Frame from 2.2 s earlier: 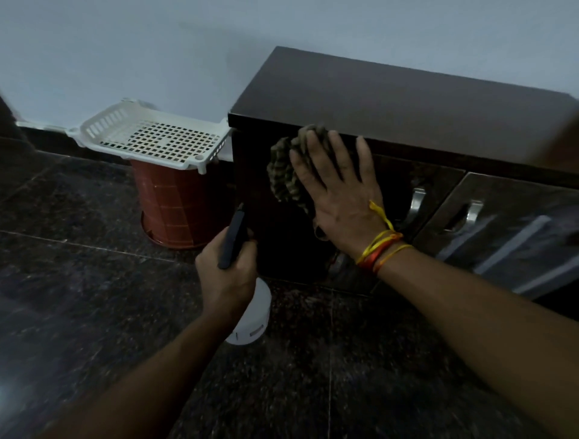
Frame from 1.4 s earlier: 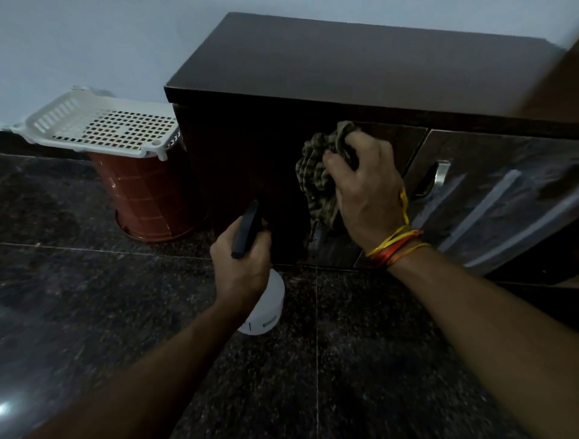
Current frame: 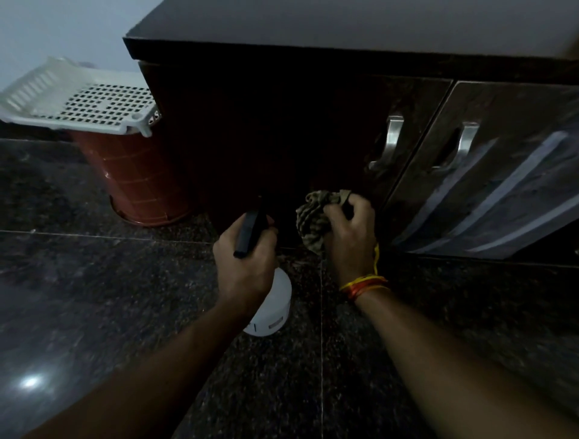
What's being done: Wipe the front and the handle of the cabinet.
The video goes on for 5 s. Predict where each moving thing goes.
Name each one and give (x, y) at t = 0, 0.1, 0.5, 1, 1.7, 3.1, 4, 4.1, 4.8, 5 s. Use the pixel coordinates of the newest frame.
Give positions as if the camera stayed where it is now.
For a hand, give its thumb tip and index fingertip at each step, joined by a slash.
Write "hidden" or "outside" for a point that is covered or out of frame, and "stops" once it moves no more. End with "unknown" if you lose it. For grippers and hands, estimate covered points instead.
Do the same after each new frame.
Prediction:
checkered cleaning cloth: (317, 215) (319, 214) (320, 222) (317, 235) (308, 214) (309, 247) (349, 203) (354, 198) (365, 185) (388, 167)
white spray bottle with black nozzle: (276, 288) (275, 291) (268, 289) (261, 289) (258, 285) (255, 286) (304, 275) (313, 271) (330, 266) (335, 257)
left hand: (266, 228)/(270, 233) (265, 232)/(271, 236) (257, 234)/(261, 240) (249, 237)/(258, 240) (245, 232)/(251, 238) (244, 235)/(254, 232) (289, 206)/(293, 214) (291, 202)/(301, 210) (315, 196)/(318, 202) (318, 185)/(318, 192)
right hand: (336, 222)/(331, 210) (340, 221)/(333, 206) (340, 235)/(344, 213) (322, 232)/(337, 234) (314, 215)/(327, 213) (318, 254)/(322, 253) (358, 202)/(366, 192) (358, 200)/(373, 192) (372, 181)/(388, 173) (400, 171)/(416, 152)

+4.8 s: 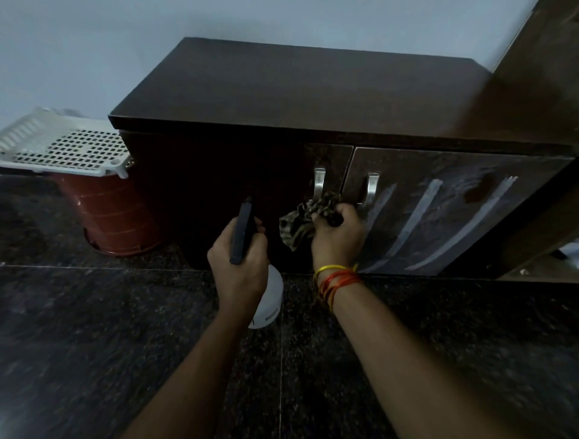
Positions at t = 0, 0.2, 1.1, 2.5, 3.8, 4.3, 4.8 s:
checkered cleaning cloth: (307, 218) (319, 205) (318, 198) (317, 175) (324, 171) (332, 166) (369, 152)
white spray bottle with black nozzle: (271, 284) (274, 277) (270, 270) (269, 268) (279, 266) (296, 270) (324, 269)
left hand: (258, 230)/(261, 234) (259, 221)/(261, 227) (253, 216)/(262, 213) (251, 214)/(256, 219) (259, 217)/(266, 218) (273, 211)/(284, 207) (298, 207)/(309, 209)
right hand: (312, 214)/(325, 208) (328, 208)/(339, 194) (308, 195)/(331, 182) (309, 196)/(310, 163) (324, 183)/(333, 156) (350, 183)/(348, 144) (383, 174)/(374, 139)

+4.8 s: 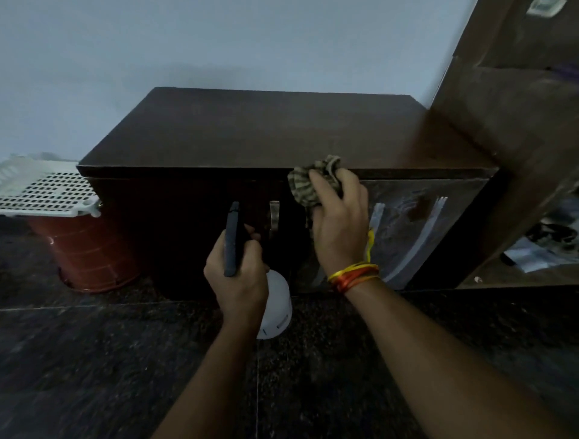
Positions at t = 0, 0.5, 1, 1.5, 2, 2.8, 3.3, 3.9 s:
checkered cleaning cloth: (312, 185) (319, 190) (316, 213) (314, 222) (319, 227) (319, 238) (307, 265) (302, 271)
white spray bottle with black nozzle: (274, 291) (277, 297) (278, 297) (279, 296) (277, 306) (275, 309) (272, 305) (265, 299)
left hand: (249, 237)/(259, 238) (257, 246)/(263, 250) (259, 249)/(267, 250) (260, 246)/(268, 245) (258, 260)/(264, 262) (262, 261)/(264, 266) (257, 261)/(260, 265) (250, 258)/(254, 263)
right hand: (326, 202)/(315, 173) (327, 201)/(327, 169) (306, 225)/(328, 203) (308, 233)/(327, 214) (314, 234)/(338, 215) (308, 245)/(330, 231) (304, 260)/(324, 255) (300, 277)/(317, 266)

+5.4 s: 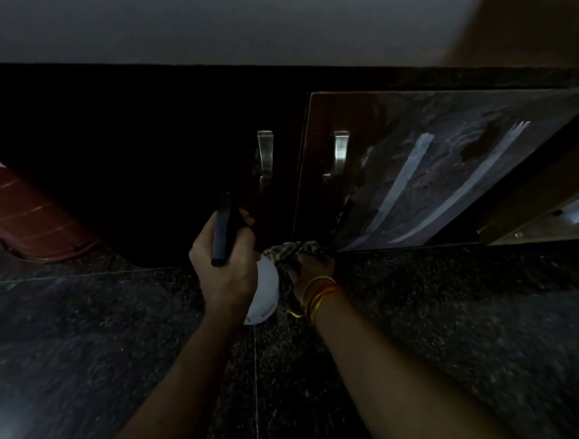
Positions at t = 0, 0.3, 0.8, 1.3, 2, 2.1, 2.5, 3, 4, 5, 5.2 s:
checkered cleaning cloth: (294, 254) (308, 259) (320, 242) (340, 202) (375, 139) (375, 144) (382, 114) (333, 90) (427, 93) (435, 116) (408, 164)
white spray bottle with black nozzle: (263, 278) (262, 280) (283, 277) (299, 285) (329, 288) (330, 278) (331, 278) (311, 283) (389, 282) (370, 278) (364, 278)
left hand: (240, 225)/(251, 220) (241, 223)/(252, 220) (263, 218)/(273, 216) (272, 218)/(283, 214) (301, 200)/(312, 199) (299, 188)/(313, 185) (300, 199)/(311, 194) (276, 214)/(291, 223) (355, 198)/(375, 193) (348, 205)/(356, 201) (343, 212)/(353, 204)
right hand: (299, 260)/(319, 253) (322, 265)/(329, 267) (328, 241)/(346, 227) (352, 204)/(366, 188) (379, 138)/(400, 118) (372, 152)/(391, 129) (374, 127)/(393, 99) (330, 142)/(328, 107) (415, 136)/(422, 98) (422, 143)/(433, 107) (399, 192)/(406, 163)

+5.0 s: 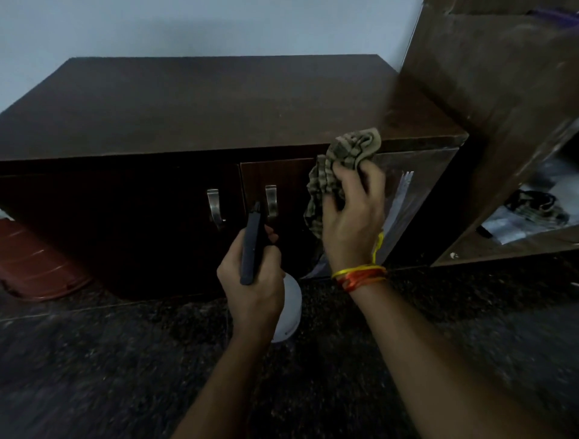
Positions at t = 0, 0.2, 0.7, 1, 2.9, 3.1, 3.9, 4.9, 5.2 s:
checkered cleaning cloth: (336, 173) (332, 205) (332, 223) (332, 209) hidden hidden (326, 271) (350, 196) (351, 188)
white spray bottle with black nozzle: (289, 296) (284, 296) (284, 292) (282, 299) hidden hidden (291, 289) (312, 286) (316, 284)
left hand: (271, 241)/(276, 237) (268, 246)/(275, 240) (266, 243)/(274, 238) (264, 253)/(270, 250) unknown
right hand: (330, 192)/(334, 167) (328, 227)/(330, 204) (329, 245)/(334, 225) (328, 223)/(337, 205) unknown

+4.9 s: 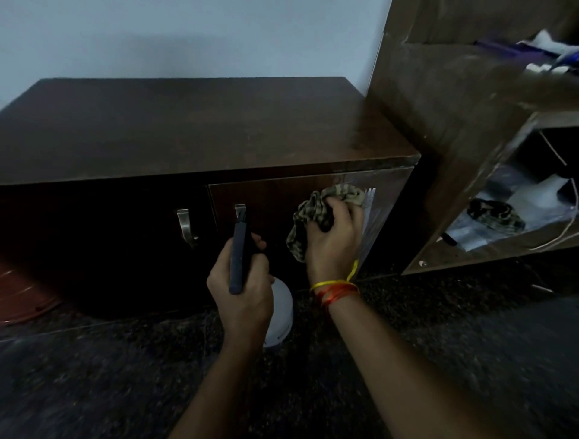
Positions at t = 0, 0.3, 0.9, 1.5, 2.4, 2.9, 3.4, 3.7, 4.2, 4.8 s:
checkered cleaning cloth: (317, 212) (317, 205) (346, 183) (373, 177) (395, 172) (386, 201) (371, 201) (363, 223) (347, 231) (358, 203)
white spray bottle with black nozzle: (279, 300) (281, 299) (283, 291) (312, 281) (313, 286) (311, 291) (312, 294) stops
left hand: (258, 251)/(265, 247) (259, 250)/(267, 241) (256, 234)/(265, 227) (289, 222)/(301, 214) (293, 228)/(305, 221) (294, 238)/(303, 229) (296, 243)/(304, 236) (291, 247)/(300, 239) stops
right hand: (312, 219)/(325, 198) (311, 213)/(325, 190) (343, 193)/(356, 167) (366, 190)/(374, 168) (393, 187)/(402, 164) (389, 214)/(395, 199) (369, 211)/(379, 195) (363, 231)/(368, 215) (346, 239)/(353, 222) (355, 217)/(364, 198)

